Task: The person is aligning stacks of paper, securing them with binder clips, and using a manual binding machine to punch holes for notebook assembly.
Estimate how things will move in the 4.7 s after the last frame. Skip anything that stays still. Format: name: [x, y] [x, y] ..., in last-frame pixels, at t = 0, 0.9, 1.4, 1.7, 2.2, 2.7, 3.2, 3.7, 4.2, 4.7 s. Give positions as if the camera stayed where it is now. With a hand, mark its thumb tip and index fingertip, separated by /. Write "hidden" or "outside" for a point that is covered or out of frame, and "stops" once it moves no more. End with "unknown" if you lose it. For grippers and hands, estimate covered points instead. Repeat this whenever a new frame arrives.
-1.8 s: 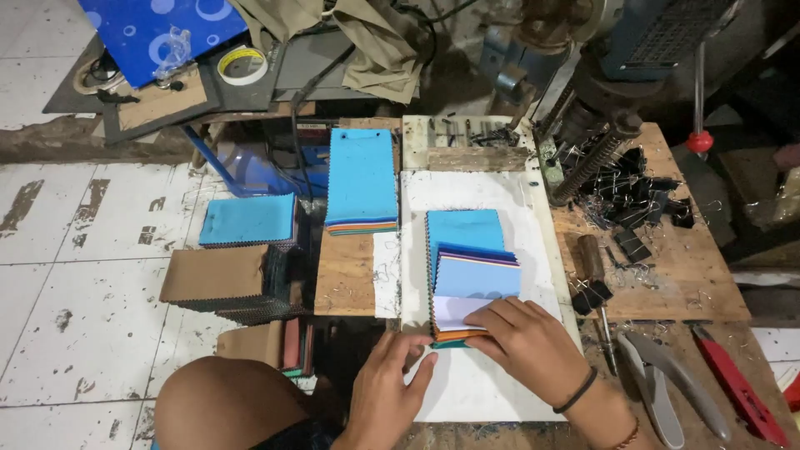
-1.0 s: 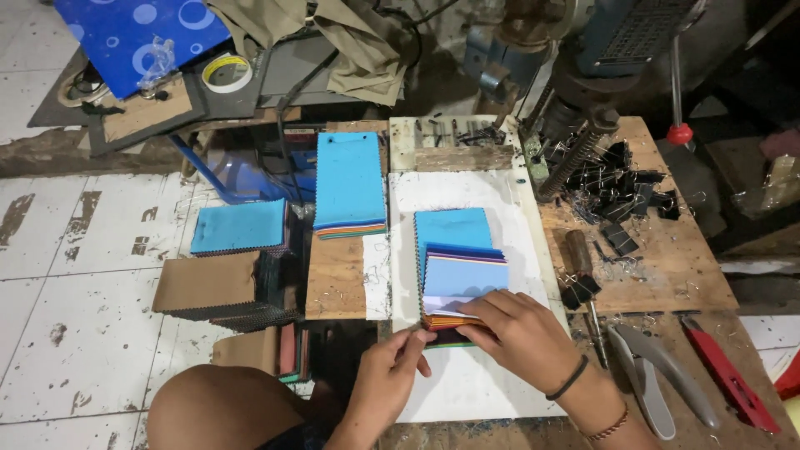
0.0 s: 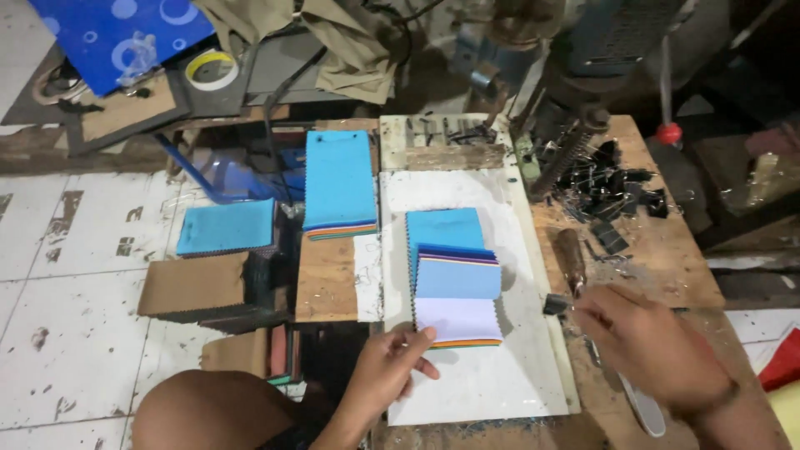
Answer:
black binder clip: [556, 305] [448, 387] [440, 378] [435, 373] [437, 360] [458, 339] [458, 337] [457, 340] [457, 340] [458, 359]
left hand: [433, 329]/[437, 349] [443, 382]/[428, 354] [432, 331]/[414, 362] [432, 330]/[413, 360] [433, 332]/[422, 358] [434, 334]/[424, 357] [432, 333]/[428, 356] [427, 319]/[400, 302] [432, 307]/[425, 296] [439, 312]/[406, 277]
right hand: [580, 316]/[586, 319] [462, 390]/[459, 389] [458, 387]/[455, 412] [451, 386]/[448, 411] [452, 372]/[452, 401] [464, 359]/[449, 387] [464, 352]/[443, 374] [508, 342]/[505, 355] [512, 288]/[508, 267] [493, 309]/[496, 280]

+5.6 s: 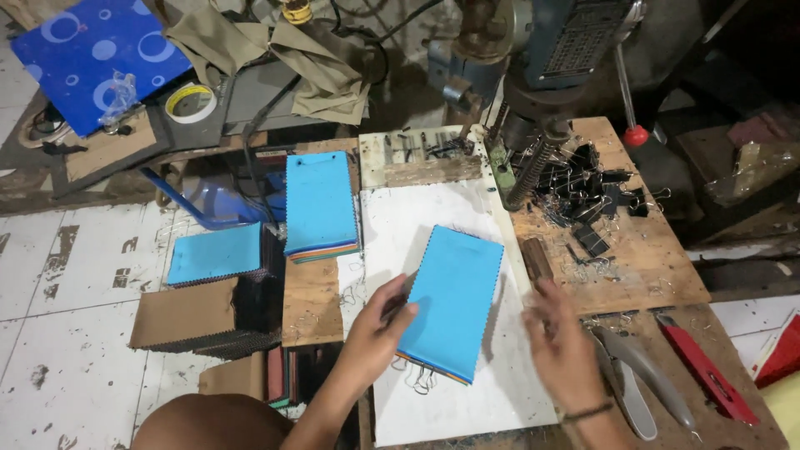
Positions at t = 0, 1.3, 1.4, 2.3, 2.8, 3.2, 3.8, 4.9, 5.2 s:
blue-topped swatch stack: [451, 302] [447, 305] [446, 305] [452, 289] [462, 281] [464, 246] [451, 202] stops
black binder clip: [419, 376] [421, 378] [416, 377] [376, 319] [384, 293] hidden hidden [383, 197] [385, 196]
left hand: [415, 305]/[406, 274] [423, 343]/[415, 352] [414, 339]/[414, 350] [405, 305]/[367, 289] [409, 283]/[374, 264] [422, 239]/[389, 224] [408, 195]/[381, 188] [415, 190]/[383, 182] [411, 193]/[379, 188]
right hand: [528, 320]/[545, 279] [495, 249]/[489, 243] [496, 250]/[490, 244] [509, 251]/[511, 254] [520, 256]/[523, 260] [518, 232]/[523, 231] [515, 199]/[509, 195] [511, 199]/[515, 194] [513, 196]/[518, 193]

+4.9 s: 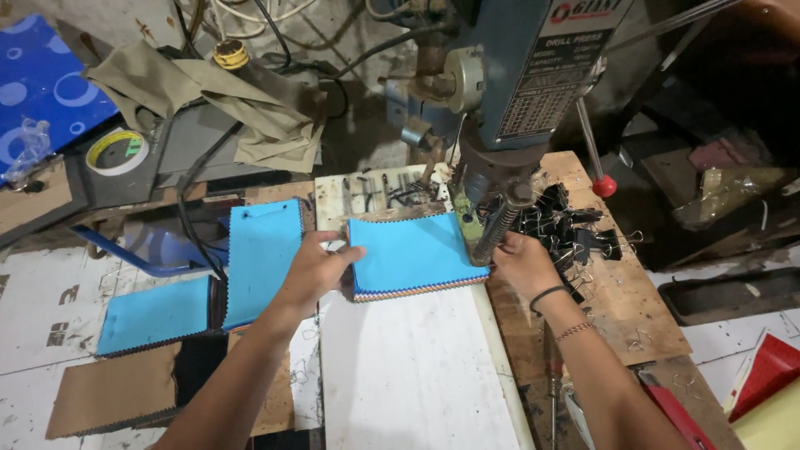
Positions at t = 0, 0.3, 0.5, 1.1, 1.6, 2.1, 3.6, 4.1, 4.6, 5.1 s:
drill press feed handle with red knobs: [588, 135] [588, 135] [588, 135] [588, 135] [588, 135] [588, 135] [588, 135] [627, 58] [713, 101] [620, 137]
left hand: [371, 250]/[338, 237] [367, 253]/[334, 242] [372, 250]/[340, 237] [408, 302]/[396, 244] [393, 299]/[380, 241] [396, 299]/[382, 243] [474, 292]/[452, 233] [472, 288]/[455, 231] [466, 288]/[458, 231] [466, 291]/[462, 232]

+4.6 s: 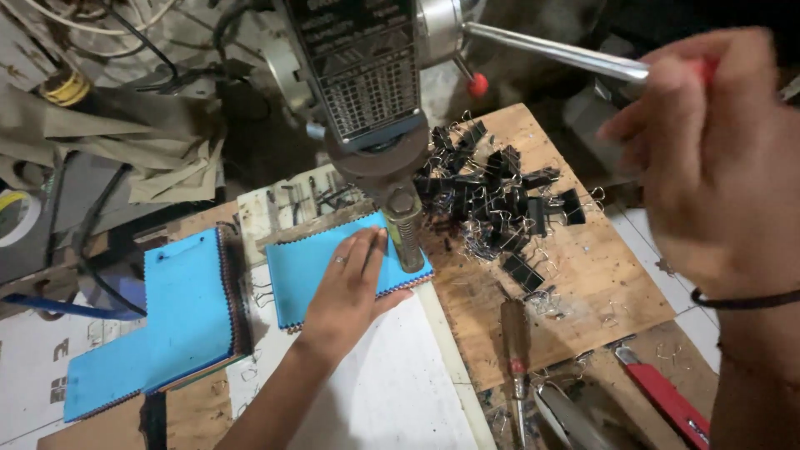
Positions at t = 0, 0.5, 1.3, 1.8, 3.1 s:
drill press feed handle with red knobs: [562, 53] [515, 102] [500, 93] [499, 96] [497, 89]
right hand: [673, 61]/[654, 68] [553, 160]/[561, 156] [497, 139]/[522, 147] [482, 136]/[519, 144] [481, 124]/[511, 134]

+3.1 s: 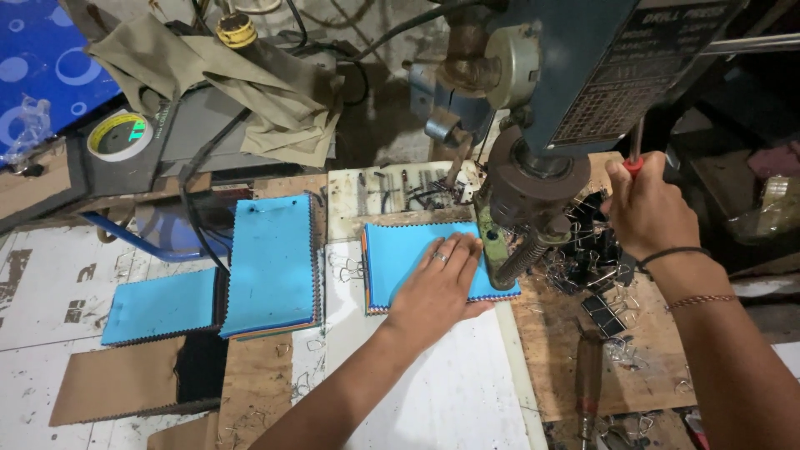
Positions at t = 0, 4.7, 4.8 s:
drill press feed handle with red knobs: [638, 135] [749, 55] [752, 54]
right hand: [610, 164]/[629, 180] outside/[787, 131] outside/[787, 130]

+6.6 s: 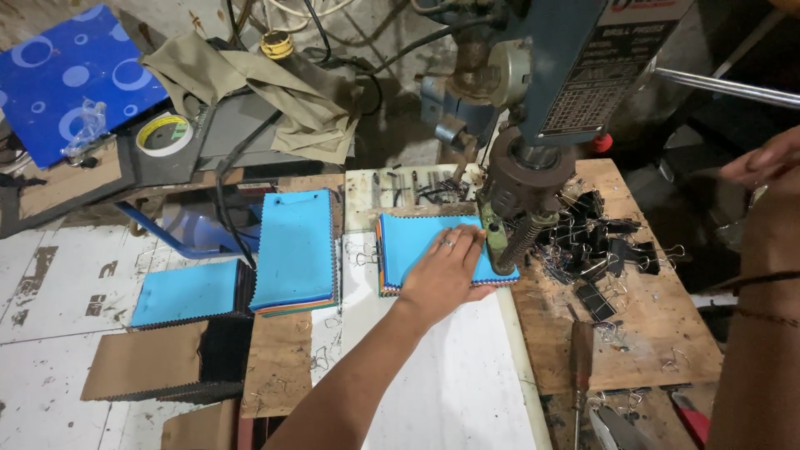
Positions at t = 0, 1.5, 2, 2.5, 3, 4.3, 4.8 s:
drill press feed handle with red knobs: [725, 86] [719, 92] [725, 96] [728, 102] [740, 108] [735, 113] [730, 116]
right hand: [799, 139]/[756, 154] [775, 174]/[747, 175] [775, 190]/[746, 174] outside/[745, 178] outside outside outside/[794, 141]

